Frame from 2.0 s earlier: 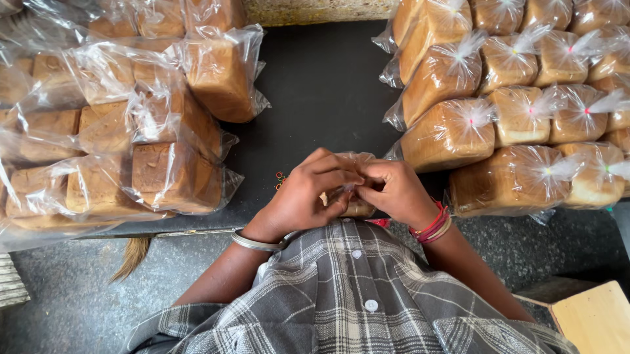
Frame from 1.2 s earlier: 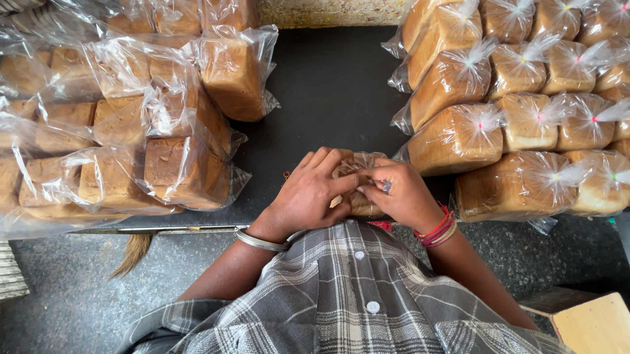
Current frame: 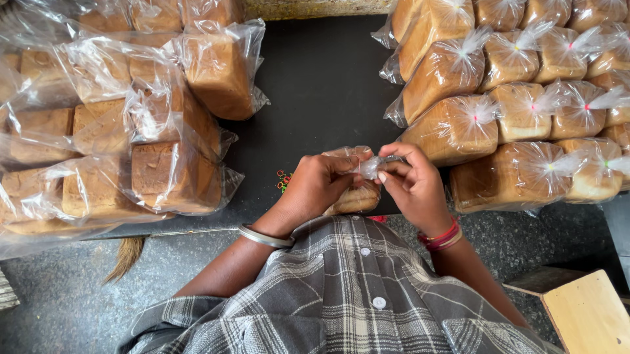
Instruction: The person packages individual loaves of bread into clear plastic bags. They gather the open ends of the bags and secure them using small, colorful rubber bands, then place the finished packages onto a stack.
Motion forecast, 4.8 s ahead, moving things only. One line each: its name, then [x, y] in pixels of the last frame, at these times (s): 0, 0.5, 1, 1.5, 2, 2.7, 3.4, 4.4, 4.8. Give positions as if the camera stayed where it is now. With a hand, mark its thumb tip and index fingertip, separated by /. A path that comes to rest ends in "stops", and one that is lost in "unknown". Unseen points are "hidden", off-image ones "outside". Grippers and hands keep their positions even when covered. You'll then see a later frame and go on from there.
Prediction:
bread loaf in clear plastic bag: [352, 189] [352, 187] [355, 186] [358, 182] [348, 177] [460, 209] [475, 201] [442, 176] [442, 176]
small pink rubber band: [360, 172] [364, 172] [368, 180] [361, 175] [354, 169] [477, 203] [502, 201] [469, 164] [469, 164]
left hand: [355, 179]/[363, 165] [359, 183]/[366, 165] [368, 189]/[371, 174] [367, 179]/[362, 179] [360, 222]/[354, 132] [461, 243]/[478, 170] [465, 242]/[496, 181] [314, 203]/[304, 180] [259, 239]/[246, 227]
right hand: [381, 175]/[385, 151] [371, 169]/[376, 153] [364, 176]/[372, 133] [397, 186]/[401, 160] [398, 196]/[400, 168] [458, 245]/[463, 231] [424, 247]/[425, 238] [371, 204]/[358, 200] [301, 221]/[294, 212]

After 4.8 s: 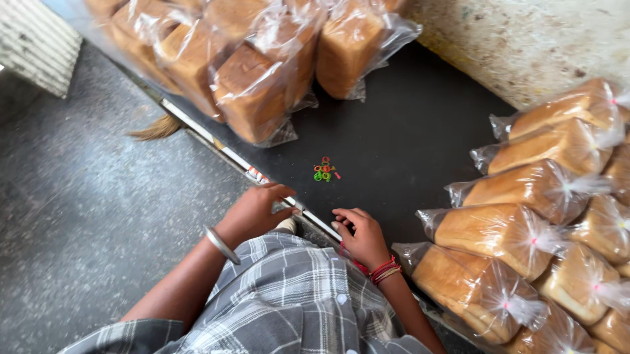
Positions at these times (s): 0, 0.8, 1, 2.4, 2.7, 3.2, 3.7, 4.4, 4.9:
small pink rubber band: [338, 175] [345, 182] hidden [343, 202] [343, 196] hidden hidden hidden hidden
left hand: [295, 211]/[292, 194] [250, 185]/[249, 170] [246, 170]/[246, 153] [316, 169]/[326, 169] [317, 170]/[326, 170] [317, 172]/[327, 173] [318, 169]/[326, 171] [314, 171]/[322, 174] [314, 170]/[322, 174]
right hand: [334, 224]/[334, 213] [332, 176]/[334, 170] [330, 173]/[332, 173] [320, 167]/[324, 163] [324, 164]/[327, 161] [324, 168]/[327, 163] [321, 166]/[324, 161] [318, 170]/[321, 165] [318, 169]/[321, 165]

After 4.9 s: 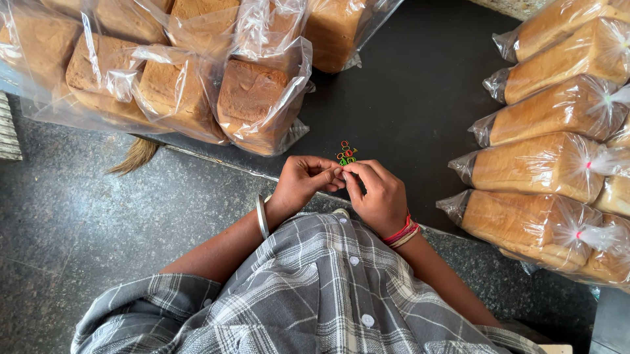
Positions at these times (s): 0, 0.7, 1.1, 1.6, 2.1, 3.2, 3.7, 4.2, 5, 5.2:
right hand: [345, 172]/[348, 167] [345, 170]/[347, 165] [361, 163]/[356, 158] [351, 174]/[354, 163] [349, 177]/[353, 161] [351, 171]/[364, 155] stops

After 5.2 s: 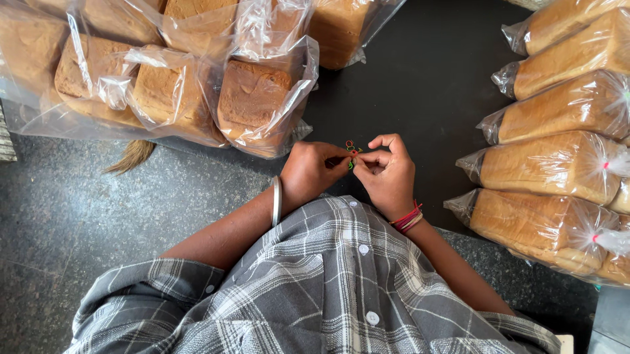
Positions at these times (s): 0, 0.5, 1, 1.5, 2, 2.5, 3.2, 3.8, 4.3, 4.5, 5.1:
small pink rubber band: [353, 154] [353, 155] [351, 157] [353, 156] [353, 159] [352, 156] [352, 160] [353, 166] [348, 174] [347, 174] [341, 158]
left hand: [349, 162]/[349, 152] [345, 157]/[350, 153] [344, 159]/[348, 155] [347, 163]/[348, 156] [346, 166]/[345, 157] [345, 161]/[346, 150] [346, 165]/[347, 157] [341, 184]/[317, 176] [340, 197]/[317, 186] [335, 192]/[317, 189] [329, 157]/[335, 160]
right hand: [356, 158]/[371, 145] [356, 157]/[371, 144] [354, 158]/[367, 146] [355, 158]/[368, 144] [355, 158]/[368, 140] [360, 157]/[371, 140] [359, 160]/[359, 148] [369, 156]/[364, 153] [373, 164]/[364, 168] [371, 167]/[365, 173] [356, 154]/[346, 122]

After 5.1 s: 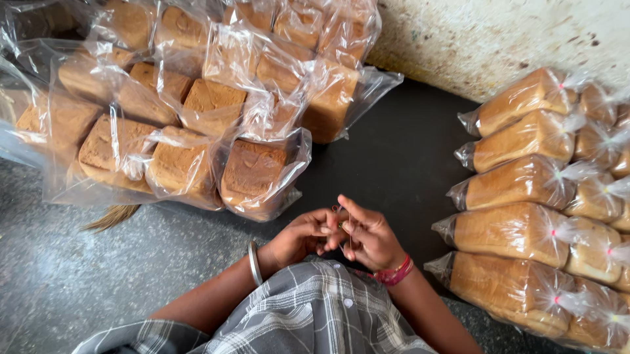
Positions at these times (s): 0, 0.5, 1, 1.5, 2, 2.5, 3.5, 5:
bread loaf in clear plastic bag: [331, 100] [330, 107] [360, 132] [432, 233] [428, 255] [471, 249] [417, 259] [419, 257]
small pink rubber band: [337, 229] hidden hidden hidden hidden [621, 309] hidden hidden
left hand: [326, 228]/[331, 230] [306, 231]/[309, 230] [319, 240]/[321, 228] [410, 281]/[446, 246] [406, 231]/[413, 224] [481, 249]/[503, 215] [494, 259]/[490, 254] [458, 251]/[473, 244]
right hand: [350, 226]/[341, 198] [350, 87]/[345, 43] [421, 145]/[425, 106] [456, 295]/[473, 259] [486, 296]/[452, 258] [582, 317]/outside [454, 261]/[453, 258] [441, 251]/[445, 239]

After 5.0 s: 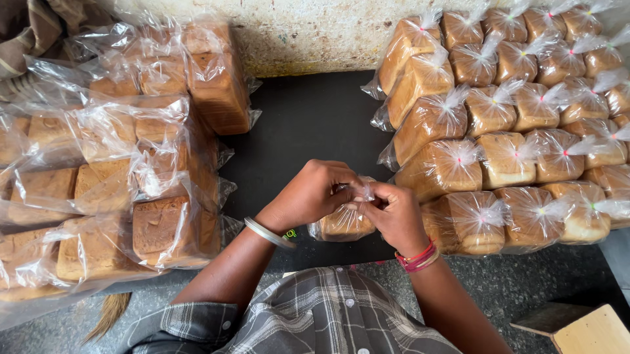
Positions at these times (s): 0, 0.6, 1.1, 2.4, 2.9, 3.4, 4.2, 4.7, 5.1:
left hand: [356, 200]/[364, 188] [340, 200]/[349, 190] [335, 199]/[335, 188] [341, 177]/[368, 144] [344, 233]/[324, 225] [310, 251]/[283, 241] [360, 233]/[372, 184] [348, 214]/[352, 202] [350, 225]/[359, 209]
right hand: [354, 204]/[354, 192] [354, 205]/[348, 188] [351, 207]/[349, 200] [349, 214]/[359, 167] [368, 210]/[360, 200] [369, 203]/[365, 199] [366, 227]/[367, 216] [443, 224]/[408, 254] [361, 229]/[360, 186]

